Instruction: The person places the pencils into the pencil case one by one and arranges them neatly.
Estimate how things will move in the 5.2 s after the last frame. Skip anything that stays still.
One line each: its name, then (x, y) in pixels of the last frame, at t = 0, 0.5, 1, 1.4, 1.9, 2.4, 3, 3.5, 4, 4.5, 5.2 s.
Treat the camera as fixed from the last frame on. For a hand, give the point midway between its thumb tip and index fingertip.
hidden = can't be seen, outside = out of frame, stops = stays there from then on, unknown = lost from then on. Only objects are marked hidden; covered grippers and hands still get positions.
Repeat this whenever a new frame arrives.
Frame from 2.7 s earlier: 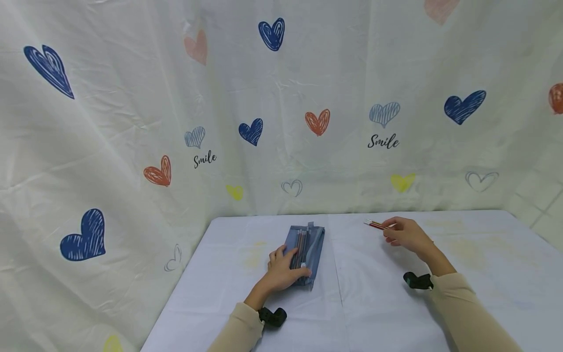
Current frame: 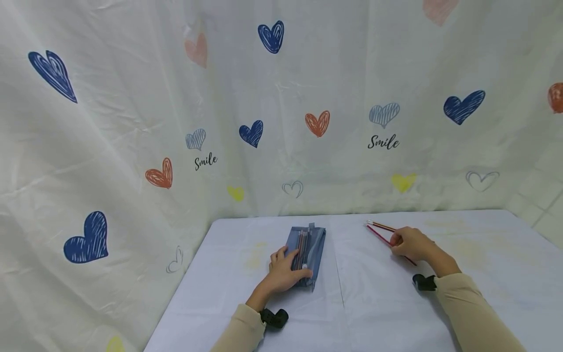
red pencil: (391, 245) (382, 243) (374, 241) (370, 241) (362, 245) (351, 254) (343, 259) (333, 260) (321, 259) (318, 262) hidden
right hand: (402, 250) (392, 246) (383, 244) (378, 242) (370, 246) (359, 255) (349, 259) (339, 259) (327, 256) (325, 256) (322, 257)

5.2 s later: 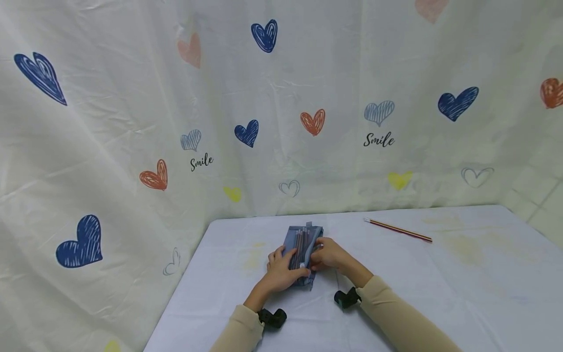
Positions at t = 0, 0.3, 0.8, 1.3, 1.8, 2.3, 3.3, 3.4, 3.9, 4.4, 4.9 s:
red pencil: (398, 231) (398, 231) (398, 231) (398, 231) (398, 231) (398, 231) (398, 230) (398, 233) (395, 237) (392, 237) (387, 232)
right hand: (319, 255) (318, 257) (321, 257) (345, 244) (374, 230) (401, 227) (412, 233) (411, 235) (407, 239) (404, 239) (397, 235)

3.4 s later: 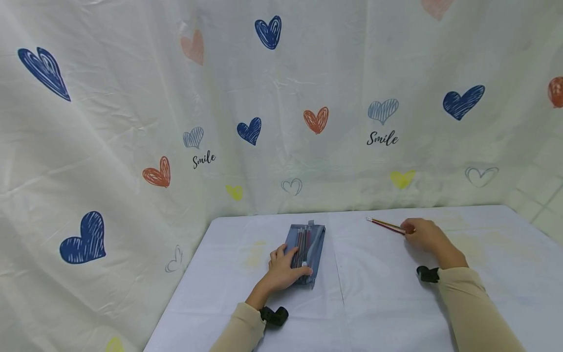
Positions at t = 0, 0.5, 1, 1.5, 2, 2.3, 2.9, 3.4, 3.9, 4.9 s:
red pencil: (401, 233) (398, 237) (395, 237) (390, 231) (380, 232) (377, 232) (370, 233) (366, 235) (357, 241) (341, 257)
right hand: (414, 234) (410, 239) (407, 238) (400, 234) (389, 234) (385, 233) (378, 234) (374, 236) (365, 242) (348, 257)

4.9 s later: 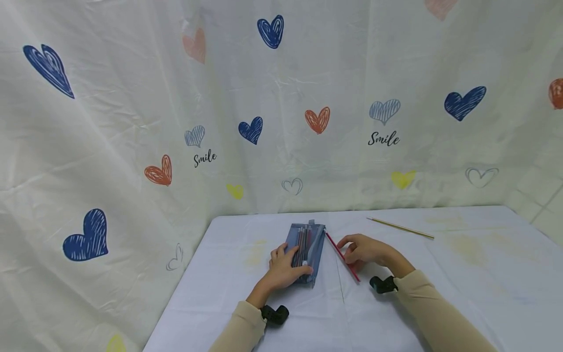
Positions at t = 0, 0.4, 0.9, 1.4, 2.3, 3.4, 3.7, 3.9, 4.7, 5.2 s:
red pencil: (342, 256) (335, 257) (324, 259) (315, 264) hidden hidden hidden hidden hidden hidden
right hand: (349, 256) (341, 255) (330, 253) (323, 253) (319, 256) (354, 235) (373, 227) (384, 223) (414, 223) (418, 229)

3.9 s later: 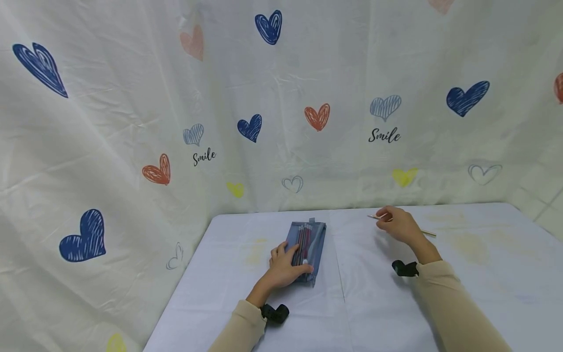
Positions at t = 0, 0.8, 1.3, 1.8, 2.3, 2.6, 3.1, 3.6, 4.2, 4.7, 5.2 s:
yellow pencil: (402, 225) (402, 225) (402, 226) (399, 232) (398, 232) (396, 233) (390, 233) (379, 229) (367, 233) (355, 243) (344, 255)
right hand: (385, 221) (415, 221) (419, 227) (413, 233) (409, 235) (408, 235) (400, 235) (388, 230) (376, 235) (363, 244) (349, 254)

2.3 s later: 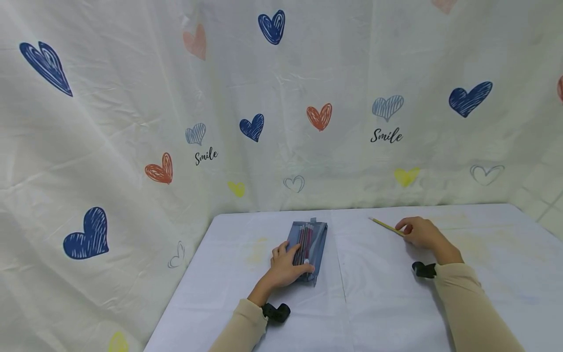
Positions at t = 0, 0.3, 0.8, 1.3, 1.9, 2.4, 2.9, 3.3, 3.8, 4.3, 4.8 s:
yellow pencil: (399, 233) (397, 234) (392, 234) (381, 229) (369, 233) (356, 243) (345, 255) (338, 256) (328, 257) (319, 261) hidden
right hand: (411, 235) (410, 235) (402, 236) (390, 230) (377, 235) (364, 244) (350, 254) (343, 253) (333, 252) (326, 251) (323, 253)

